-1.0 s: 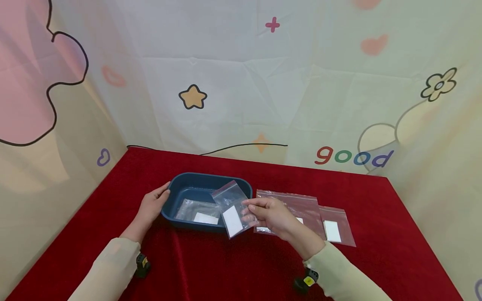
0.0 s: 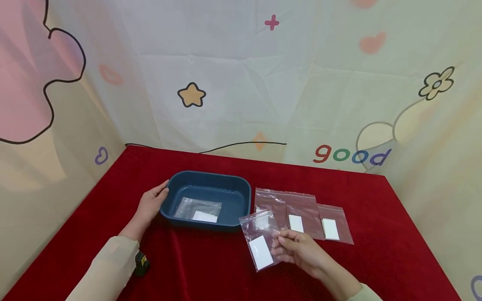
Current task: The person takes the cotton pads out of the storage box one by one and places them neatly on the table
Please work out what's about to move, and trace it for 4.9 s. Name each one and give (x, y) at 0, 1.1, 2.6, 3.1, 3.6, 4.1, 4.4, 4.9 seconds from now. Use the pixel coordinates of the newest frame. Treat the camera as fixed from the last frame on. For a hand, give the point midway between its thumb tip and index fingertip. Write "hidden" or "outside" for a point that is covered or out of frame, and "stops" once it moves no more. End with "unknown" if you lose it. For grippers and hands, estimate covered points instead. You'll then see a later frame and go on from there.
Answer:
clear zip bag with white cotton pad: (263, 240) (272, 249) (267, 254) stops
right hand: (273, 233) (278, 244) (282, 252) (283, 253) (283, 244) (282, 236) (278, 225) (271, 203)

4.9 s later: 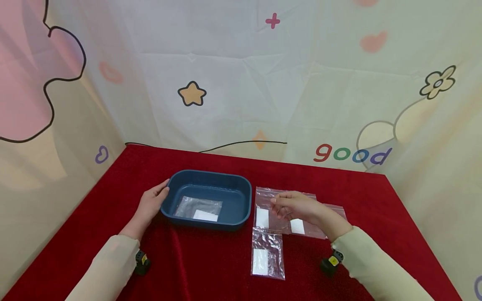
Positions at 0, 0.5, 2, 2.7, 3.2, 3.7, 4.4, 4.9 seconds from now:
right hand: (271, 202) (256, 182) (213, 178) (209, 187) (209, 193) (207, 197) (204, 198) (202, 193)

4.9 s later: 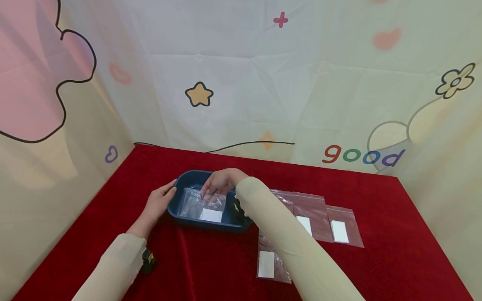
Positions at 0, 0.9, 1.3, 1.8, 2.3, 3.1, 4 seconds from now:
clear zip bag with white cotton pad: (203, 205) (207, 186) (212, 185) (217, 183) (230, 186) (250, 206) (279, 234)
right hand: (208, 193) (214, 175) (218, 173) (225, 171) (239, 175) (260, 195) (288, 222)

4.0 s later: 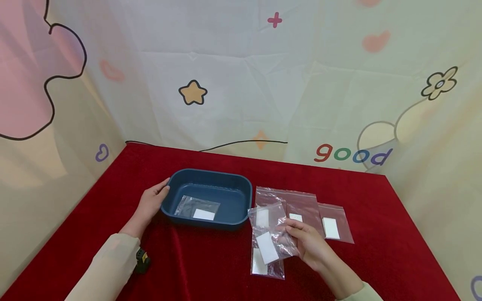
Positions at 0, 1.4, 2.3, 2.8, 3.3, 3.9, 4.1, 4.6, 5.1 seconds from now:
clear zip bag with white cotton pad: (273, 232) (294, 256) (302, 260) (301, 261) (305, 265) stops
right hand: (281, 219) (303, 250) (312, 252) (312, 250) (313, 247) (314, 239) (313, 236) (300, 217) (279, 195)

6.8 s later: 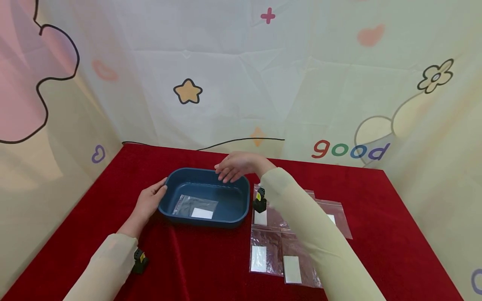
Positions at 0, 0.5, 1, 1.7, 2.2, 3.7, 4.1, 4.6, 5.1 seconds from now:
clear zip bag with white cotton pad: (195, 207) (195, 207) (195, 207) (195, 207) (196, 205) (202, 188) (203, 186) (210, 180) (215, 180)
right hand: (220, 170) (210, 176) (207, 184) (206, 193) (207, 196) (208, 178) (210, 175) (217, 171) (225, 172)

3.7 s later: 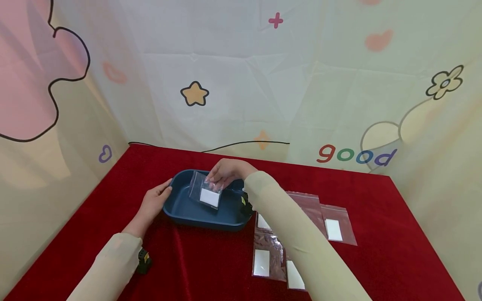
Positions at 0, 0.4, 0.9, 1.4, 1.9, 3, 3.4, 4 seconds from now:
clear zip bag with white cotton pad: (206, 190) (208, 187) (214, 182) (220, 182) (229, 187) (253, 212) (265, 221) (286, 233)
right hand: (212, 179) (214, 177) (221, 173) (230, 174) (239, 179) (263, 206) (273, 216) (289, 228)

